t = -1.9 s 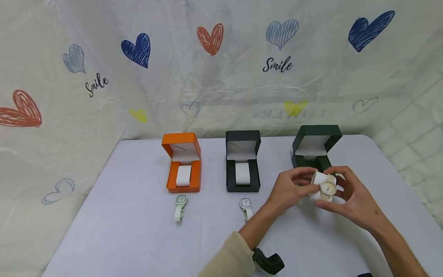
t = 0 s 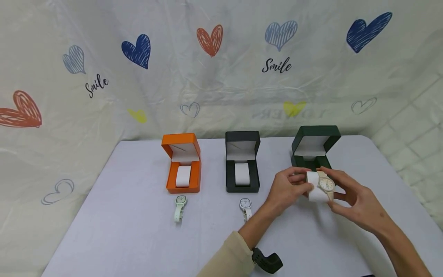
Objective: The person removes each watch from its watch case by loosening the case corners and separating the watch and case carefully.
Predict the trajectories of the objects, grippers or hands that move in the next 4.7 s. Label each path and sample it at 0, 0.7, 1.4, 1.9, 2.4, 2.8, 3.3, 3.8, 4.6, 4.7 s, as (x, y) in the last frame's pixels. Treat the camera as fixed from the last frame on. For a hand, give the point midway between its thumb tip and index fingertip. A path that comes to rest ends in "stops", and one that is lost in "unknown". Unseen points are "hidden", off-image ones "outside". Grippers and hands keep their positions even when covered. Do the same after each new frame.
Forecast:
white watch cushion: (316, 187) (315, 188) (316, 188) (312, 188) (314, 188) (308, 185) (310, 186) (315, 194) (318, 200) (319, 201)
left hand: (319, 181) (319, 181) (319, 181) (318, 178) (318, 176) (315, 175) (330, 185) (334, 189) (340, 192) (340, 192)
right hand: (331, 186) (331, 187) (331, 186) (333, 185) (336, 182) (342, 181) (343, 180) (341, 182) (343, 186) (343, 186)

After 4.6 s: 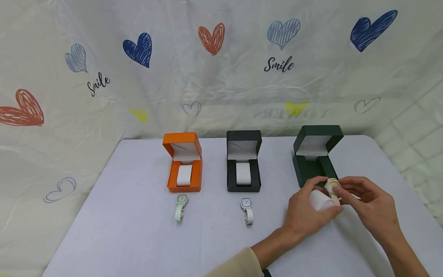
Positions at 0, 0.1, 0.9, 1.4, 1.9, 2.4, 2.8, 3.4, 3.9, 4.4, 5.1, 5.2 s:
beige wristwatch: (333, 189) (333, 190) (331, 196) (329, 201) (330, 207) (330, 208) (328, 207) (329, 210) (333, 218) stops
white watch cushion: (320, 201) (320, 201) (322, 209) (324, 213) (326, 218) (328, 219) (326, 216) (324, 215) (317, 205) (317, 206) (320, 197) (321, 196)
left hand: (341, 193) (341, 193) (341, 199) (338, 203) (340, 211) (341, 214) (340, 214) (336, 212) (334, 201) (326, 190) (326, 182) (326, 181)
right hand: (344, 187) (345, 187) (342, 192) (339, 196) (338, 203) (337, 206) (335, 205) (335, 204) (338, 203) (342, 200) (345, 192) (344, 192)

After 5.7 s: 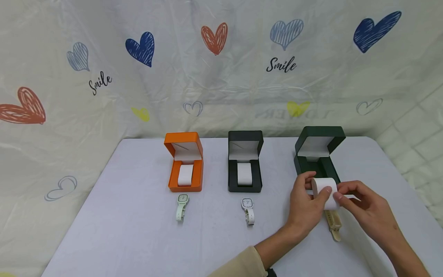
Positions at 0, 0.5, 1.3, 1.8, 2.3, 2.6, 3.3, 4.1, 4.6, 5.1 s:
white watch cushion: (325, 192) (328, 190) (332, 178) (327, 172) (323, 171) (322, 170) stops
left hand: (331, 180) (332, 180) (335, 182) (331, 177) (328, 175) (327, 174) (329, 175) (323, 173) (323, 173) (324, 177)
right hand: (342, 194) (344, 193) (348, 183) (342, 179) (339, 175) (339, 174) (338, 173) (336, 173) stops

